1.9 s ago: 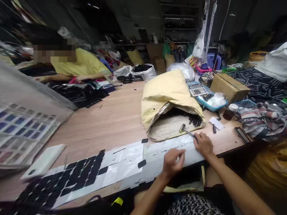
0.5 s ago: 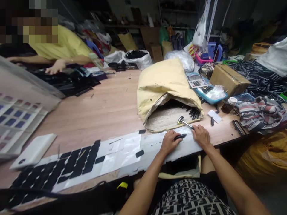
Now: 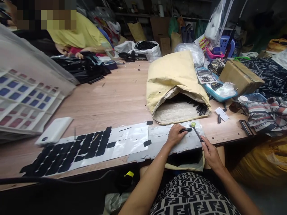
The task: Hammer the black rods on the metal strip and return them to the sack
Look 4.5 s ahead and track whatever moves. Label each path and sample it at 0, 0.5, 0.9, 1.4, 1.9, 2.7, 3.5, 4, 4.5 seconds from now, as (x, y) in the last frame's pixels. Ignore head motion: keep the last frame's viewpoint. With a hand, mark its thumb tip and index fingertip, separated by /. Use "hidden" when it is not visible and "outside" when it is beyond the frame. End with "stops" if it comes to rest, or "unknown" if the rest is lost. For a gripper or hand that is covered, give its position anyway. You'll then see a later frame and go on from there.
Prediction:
small hammer: (198, 134) (196, 135) (198, 128) (197, 122) (196, 122) (199, 124) (196, 123) (202, 126) (197, 134)
black rod: (186, 130) (186, 130) (186, 130) (186, 130) (189, 158) hidden hidden hidden hidden
left hand: (186, 132)/(187, 129) (186, 132)/(187, 129) (186, 132)/(186, 130) (187, 131)/(185, 133) (187, 160)/(187, 157) (202, 113)/(200, 114) (187, 133)/(187, 131) (187, 131)/(188, 129) (187, 131)/(188, 128)
right hand: (202, 144)/(200, 136) (201, 145)/(198, 137) (203, 135)/(202, 131) (202, 128)/(202, 124) (202, 128)/(202, 125) (201, 129)/(201, 125) (201, 129)/(201, 126) (207, 134)/(204, 130) (203, 143)/(200, 138)

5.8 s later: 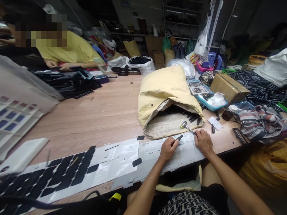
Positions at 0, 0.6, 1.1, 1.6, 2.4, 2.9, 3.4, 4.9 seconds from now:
black rod: (178, 139) (180, 141) (180, 142) (180, 141) (180, 142) (194, 180) hidden hidden
left hand: (178, 140)/(174, 147) (179, 142)/(179, 142) (179, 144)/(178, 143) (178, 141)/(174, 149) (178, 141)/(175, 148) (188, 178)/(190, 177) unknown

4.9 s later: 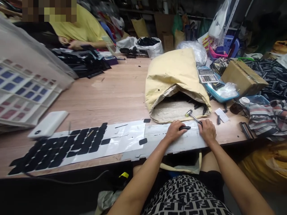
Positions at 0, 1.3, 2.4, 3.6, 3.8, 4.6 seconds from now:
small hammer: (196, 120) (195, 130) (195, 118) (195, 119) (195, 118) (196, 132)
black rod: hidden hidden hidden (191, 109) (184, 128) (185, 127)
right hand: (199, 124)/(201, 122) (199, 136)/(196, 130) (199, 123)/(199, 119) (199, 124)/(199, 121) (199, 123)/(199, 120) (201, 140)/(198, 135)

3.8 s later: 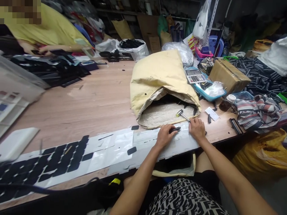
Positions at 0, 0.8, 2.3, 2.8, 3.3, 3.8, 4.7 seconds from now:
small hammer: (186, 119) (187, 132) (194, 126) (194, 126) (194, 126) (191, 123) (192, 124)
black rod: (175, 130) (176, 129) (177, 128) (176, 129) (177, 137) hidden hidden
left hand: (176, 129)/(175, 128) (177, 130)/(176, 128) (175, 128)/(175, 131) (175, 128)/(174, 131) (175, 141)/(177, 138) (174, 169)/(173, 168) (194, 107)/(194, 105)
right hand: (190, 123)/(190, 120) (193, 140)/(190, 136) unknown

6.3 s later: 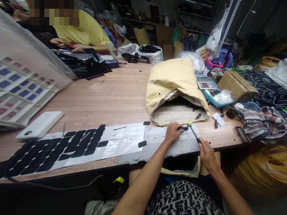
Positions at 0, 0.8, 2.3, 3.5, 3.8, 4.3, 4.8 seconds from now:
small hammer: (195, 134) (194, 125) (195, 128) (195, 124) (192, 134) (190, 135) (196, 117)
black rod: (198, 116) (198, 116) (199, 116) (182, 130) (181, 129) stops
left hand: (183, 130)/(183, 127) (183, 129)/(182, 128) (201, 117)/(199, 117) (182, 131)/(182, 129) (182, 130)/(182, 129) (182, 131)/(183, 129) (184, 129)/(183, 128)
right hand: (200, 144)/(197, 137) (199, 131)/(198, 127) (197, 133)/(198, 128) (199, 132)/(199, 128) (198, 144)/(195, 139) (196, 145)/(193, 140) (200, 125)/(200, 121)

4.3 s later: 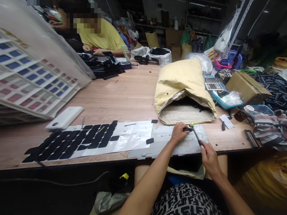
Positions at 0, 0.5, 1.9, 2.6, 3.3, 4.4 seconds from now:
small hammer: (196, 136) (202, 118) (201, 119) (201, 119) (200, 118) (201, 121)
large pale yellow sack: (183, 91) (183, 91) (183, 91) (187, 90) (191, 91) (184, 94)
left hand: (188, 131)/(189, 129) (190, 130)/(189, 128) (198, 187)/(199, 179) (175, 88)/(176, 89) (174, 77)/(174, 79) (171, 119)/(171, 114)
right hand: (202, 146)/(199, 141) (206, 127)/(206, 123) (205, 127)/(205, 124) (204, 126)/(205, 122) (204, 126)/(204, 124) (205, 128)/(205, 125)

